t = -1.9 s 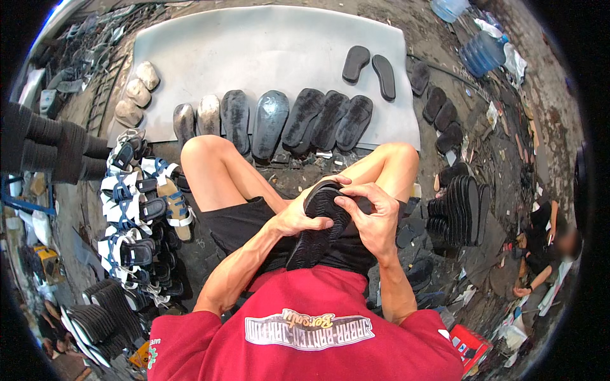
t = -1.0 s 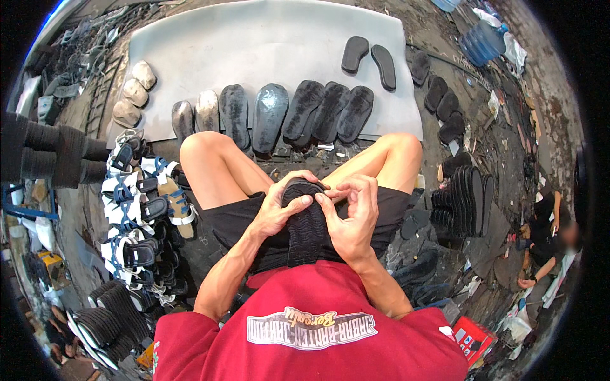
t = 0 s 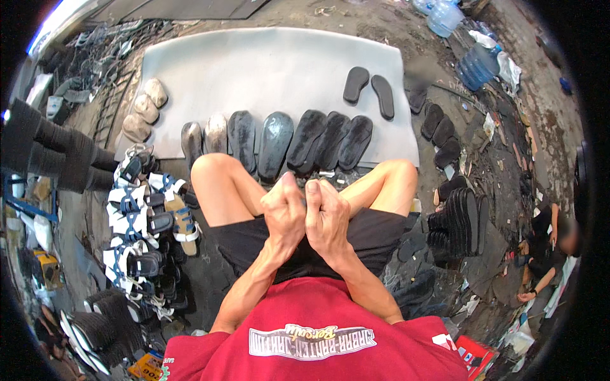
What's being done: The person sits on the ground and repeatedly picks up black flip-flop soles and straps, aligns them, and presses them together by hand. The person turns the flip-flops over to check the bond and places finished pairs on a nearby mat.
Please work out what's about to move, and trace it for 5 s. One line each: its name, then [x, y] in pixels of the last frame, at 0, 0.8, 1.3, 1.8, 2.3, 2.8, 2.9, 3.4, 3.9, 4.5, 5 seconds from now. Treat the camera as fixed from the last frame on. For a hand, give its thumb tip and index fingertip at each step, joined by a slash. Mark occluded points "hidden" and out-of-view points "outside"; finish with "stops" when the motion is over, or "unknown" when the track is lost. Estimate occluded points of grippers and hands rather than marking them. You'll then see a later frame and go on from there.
black flip-flop sole with wavy tread: [305, 221] [305, 206] [308, 170] [302, 155] [325, 138] [359, 84] stops
black foam midsole: [356, 142] [356, 142] [356, 142] [356, 142] [356, 142] [356, 142] [357, 142] [346, 151] [305, 234] [291, 243] [263, 214]
black rubber outsole with wavy tread: hidden hidden hidden hidden hidden hidden hidden hidden [316, 234] [335, 227] [349, 202]
left hand: [290, 176]/[297, 195] [263, 168]/[291, 181] [284, 176]/[296, 195] [285, 176]/[300, 190] [311, 175]/[313, 183] [314, 178]/[319, 193] [315, 178]/[320, 192] [338, 195]/[322, 167] [324, 224]/[298, 198] [299, 210]/[298, 193] [218, 180]/[239, 145]
right hand: [309, 183]/[312, 198] [340, 182]/[326, 191] [340, 176]/[330, 193] [340, 179]/[326, 193] [322, 155]/[337, 139] [358, 135]/[374, 134] [353, 146]/[372, 150] [346, 161]/[361, 158] [341, 209]/[310, 203] [326, 227]/[325, 223] [370, 182]/[340, 180]

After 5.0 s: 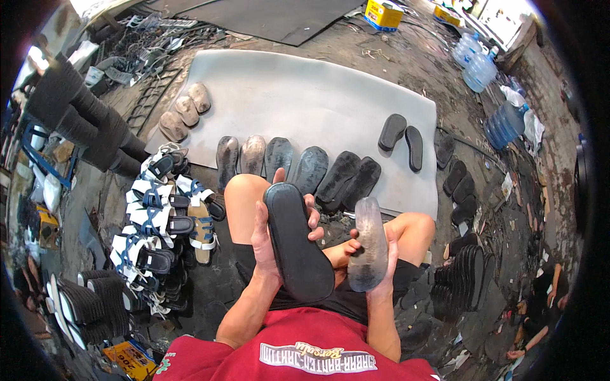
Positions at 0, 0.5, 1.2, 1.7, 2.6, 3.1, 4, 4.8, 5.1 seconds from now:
black foam midsole: [297, 243] [309, 252] [303, 258] [300, 263] [374, 242] [387, 259] [358, 270] [356, 274] [355, 276]
black rubber outsole with wavy tread: [368, 245] [345, 259] [336, 259] [329, 263] [362, 257] [379, 275] [353, 282] [353, 287] [350, 288]
left hand: [256, 202]/[281, 173] [290, 253]/[316, 191] [292, 247]/[325, 191] [295, 242]/[324, 214] [299, 271]/[351, 243] [353, 266]/[374, 302] [359, 286]/[362, 234] [374, 288]/[384, 248] [372, 283]/[381, 251]
right hand: [390, 229]/[363, 223] [324, 304]/[342, 269] [320, 302]/[334, 266] [321, 300]/[328, 264] [412, 238]/[406, 235] [413, 241]/[413, 238] [371, 257]/[376, 248] [374, 262]/[379, 255] [370, 264]/[377, 256]

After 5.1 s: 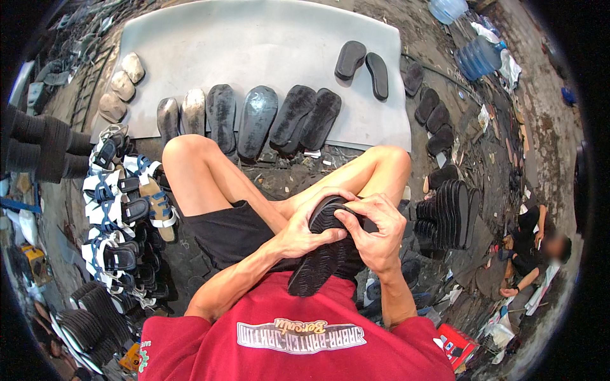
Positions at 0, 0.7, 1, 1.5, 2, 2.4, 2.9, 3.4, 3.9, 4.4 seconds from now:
black foam midsole: [318, 243] [314, 246] [310, 246] [301, 249] [328, 203] [325, 203] [307, 180] [287, 128] [289, 121] [346, 53]
black rubber outsole with wavy tread: [321, 247] [314, 249] [309, 248] [300, 249] [303, 224] [306, 205] [308, 182] [294, 133] [292, 129] hidden
left hand: [346, 237]/[351, 197] [332, 234]/[332, 203] [324, 228]/[321, 198] [306, 211]/[304, 198] [273, 152]/[283, 172] [276, 138]/[284, 175] [259, 150]/[282, 165] [260, 146]/[278, 161] [265, 146]/[280, 154] [289, 149]/[308, 164]
right hand: [339, 215]/[346, 205] [338, 219]/[357, 207] [326, 213]/[343, 197] [318, 206]/[318, 212] [313, 154]/[318, 174] [312, 141]/[311, 164] [350, 144]/[329, 143] [336, 142]/[313, 156] [320, 152]/[311, 151] [333, 80]/[355, 66]

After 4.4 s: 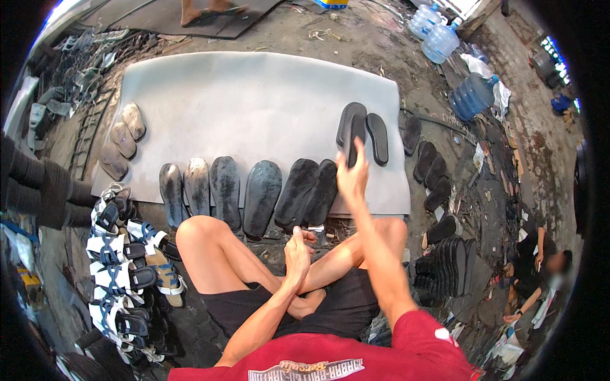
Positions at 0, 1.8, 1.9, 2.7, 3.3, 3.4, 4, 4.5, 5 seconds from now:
black foam midsole: [320, 191] [282, 301] [283, 303] [264, 306] [266, 319] [268, 322] [269, 328] [267, 328] [273, 335]
black rubber outsole with wavy tread: hidden [295, 303] [295, 305] [337, 276] [329, 273] [330, 273] [332, 276] [300, 309] [297, 310]
left hand: [295, 226]/[313, 238] [292, 274]/[274, 253] [285, 270]/[277, 252] [227, 256]/[254, 241] [259, 282]/[266, 263] [263, 287]/[269, 268] [240, 297]/[264, 260] [236, 303]/[255, 242] [253, 311]/[272, 246]
right hand: [338, 154]/[359, 137] [299, 301]/[292, 276] [297, 301]/[292, 274] [351, 262]/[325, 272] [348, 269]/[321, 257] [348, 270]/[322, 258] [353, 269]/[321, 263] [295, 342]/[303, 317] [292, 342]/[298, 317]

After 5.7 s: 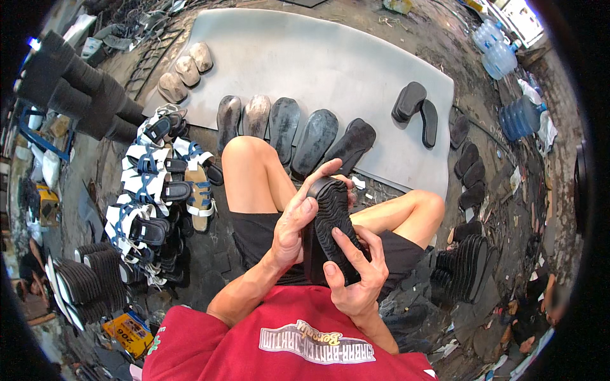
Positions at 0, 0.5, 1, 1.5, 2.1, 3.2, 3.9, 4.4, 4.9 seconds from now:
black foam midsole: [316, 231] [320, 231] [312, 222] [379, 240] [372, 253] [352, 252] [341, 250] [336, 247] [336, 233]
black rubber outsole with wavy tread: [335, 230] [335, 230] [316, 224] [375, 250] [371, 262] [351, 257] [338, 253] [332, 251] [337, 226]
left hand: [309, 201]/[333, 162] [316, 193]/[339, 175] [281, 166]/[286, 151] [334, 221]/[367, 243] [351, 243]/[370, 283] [367, 259]/[384, 223] [352, 247]/[359, 214] [338, 210]/[349, 207] [340, 176]/[329, 201]
right hand: [324, 265]/[336, 231] [325, 261]/[334, 228] [343, 248]/[354, 214] [424, 220]/[417, 216] [410, 224]/[412, 222] [375, 234]/[379, 228] [360, 235]/[382, 228] [362, 216]/[352, 226] [349, 187]/[343, 204]

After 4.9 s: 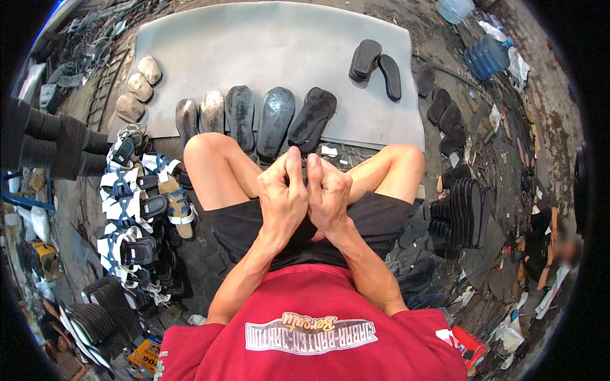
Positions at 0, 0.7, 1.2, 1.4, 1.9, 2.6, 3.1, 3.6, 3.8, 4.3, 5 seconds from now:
black foam midsole: [304, 208] [309, 162] [306, 128] [313, 125] [382, 51] [366, 56] stops
black rubber outsole with wavy tread: [310, 200] [310, 165] [307, 131] [313, 129] hidden hidden hidden hidden hidden hidden hidden
black foam midsole: [312, 117] [312, 117] [312, 117] [312, 117] [312, 117] [322, 113] [287, 189] [285, 227] [293, 232] [318, 223] [291, 178]
black rubber outsole with wavy tread: hidden hidden hidden hidden hidden hidden [308, 196] [367, 208] [373, 199] [373, 187] [354, 192]
left hand: [295, 148]/[293, 177] [266, 148]/[287, 156] [293, 157]/[304, 163] [286, 146]/[311, 155] [300, 143]/[318, 149] [279, 135]/[283, 138] [282, 142]/[281, 122] [287, 190]/[287, 161] [293, 200]/[295, 170] [299, 193]/[314, 162] [246, 167]/[278, 142]
right hand: [308, 158]/[309, 176] [346, 153]/[330, 170] [343, 150]/[328, 164] [339, 155]/[327, 151] [368, 60]/[383, 60] [328, 140]/[306, 123] [299, 192]/[308, 164] [385, 184]/[364, 186] [395, 183]/[367, 178] [399, 177]/[363, 170] [346, 227]/[357, 193]

